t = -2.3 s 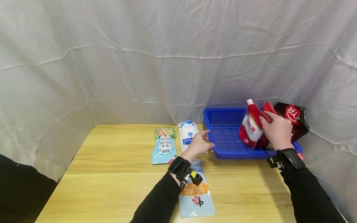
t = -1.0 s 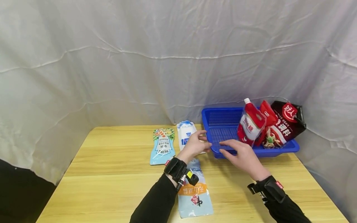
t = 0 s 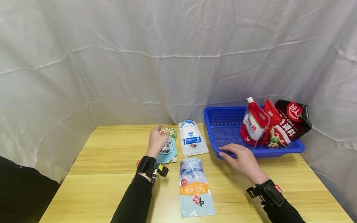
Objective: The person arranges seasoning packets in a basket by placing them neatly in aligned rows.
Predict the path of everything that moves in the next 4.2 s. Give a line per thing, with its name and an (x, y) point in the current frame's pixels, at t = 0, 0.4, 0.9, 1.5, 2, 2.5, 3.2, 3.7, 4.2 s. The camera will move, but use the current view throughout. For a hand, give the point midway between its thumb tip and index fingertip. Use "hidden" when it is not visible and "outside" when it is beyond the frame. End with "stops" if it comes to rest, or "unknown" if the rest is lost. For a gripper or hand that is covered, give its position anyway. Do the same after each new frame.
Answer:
light blue Heinz salad dressing pouch: (166, 146) (166, 145) (164, 145) (160, 145) (159, 142) (169, 142) (179, 146) (181, 146) (183, 146)
left hand: (166, 129) (162, 137) (161, 138) (156, 135) (153, 131) (162, 129) (173, 133) (174, 133) (176, 132)
right hand: (221, 152) (221, 152) (221, 152) (221, 152) (221, 151) (217, 145) (196, 138) (187, 144) (190, 144)

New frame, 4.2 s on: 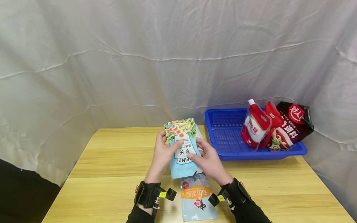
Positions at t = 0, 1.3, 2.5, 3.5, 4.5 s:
light blue Heinz salad dressing pouch: (184, 148) (186, 159) (182, 141) (187, 146) (189, 143)
left hand: (176, 134) (177, 139) (163, 130) (170, 136) (171, 138)
right hand: (191, 146) (194, 154) (196, 144) (202, 145) (208, 136)

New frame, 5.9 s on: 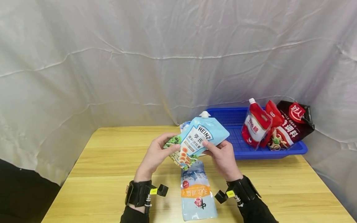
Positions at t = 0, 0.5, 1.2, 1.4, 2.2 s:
light blue Heinz salad dressing pouch: (196, 141) (193, 149) (192, 147) (195, 149) hidden
left hand: (181, 141) (187, 149) (188, 149) (190, 151) unknown
right hand: (205, 138) (200, 145) (210, 136) (212, 136) unknown

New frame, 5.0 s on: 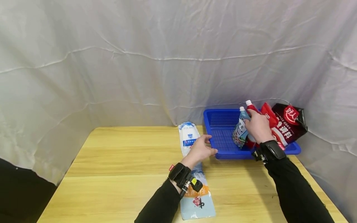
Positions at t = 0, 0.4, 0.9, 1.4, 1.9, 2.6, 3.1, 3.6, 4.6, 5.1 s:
light blue salt packet with orange band: (197, 191) (197, 191) (197, 191) (197, 191) (197, 191) (197, 191) (197, 190) (196, 189) (190, 172) (188, 153)
left hand: (215, 143) (215, 143) (215, 143) (215, 143) (200, 141) (194, 167) (195, 169) (193, 167) (175, 150) (166, 138)
right hand: (248, 114) (249, 112) (230, 138) (224, 152) (224, 152) (224, 152) (224, 152) (224, 152) (224, 143) (218, 137)

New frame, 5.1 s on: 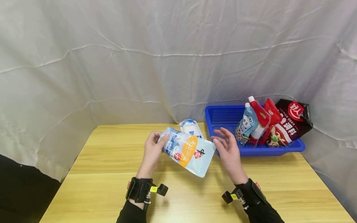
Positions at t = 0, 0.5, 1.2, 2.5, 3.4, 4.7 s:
light blue salt packet with orange band: (189, 151) (185, 143) (190, 143) (193, 147) (191, 135) (192, 150)
left hand: (166, 136) (162, 134) (167, 133) (178, 145) (175, 139) (184, 150)
right hand: (218, 134) (196, 139) (199, 139) (206, 140) (197, 138) (197, 146)

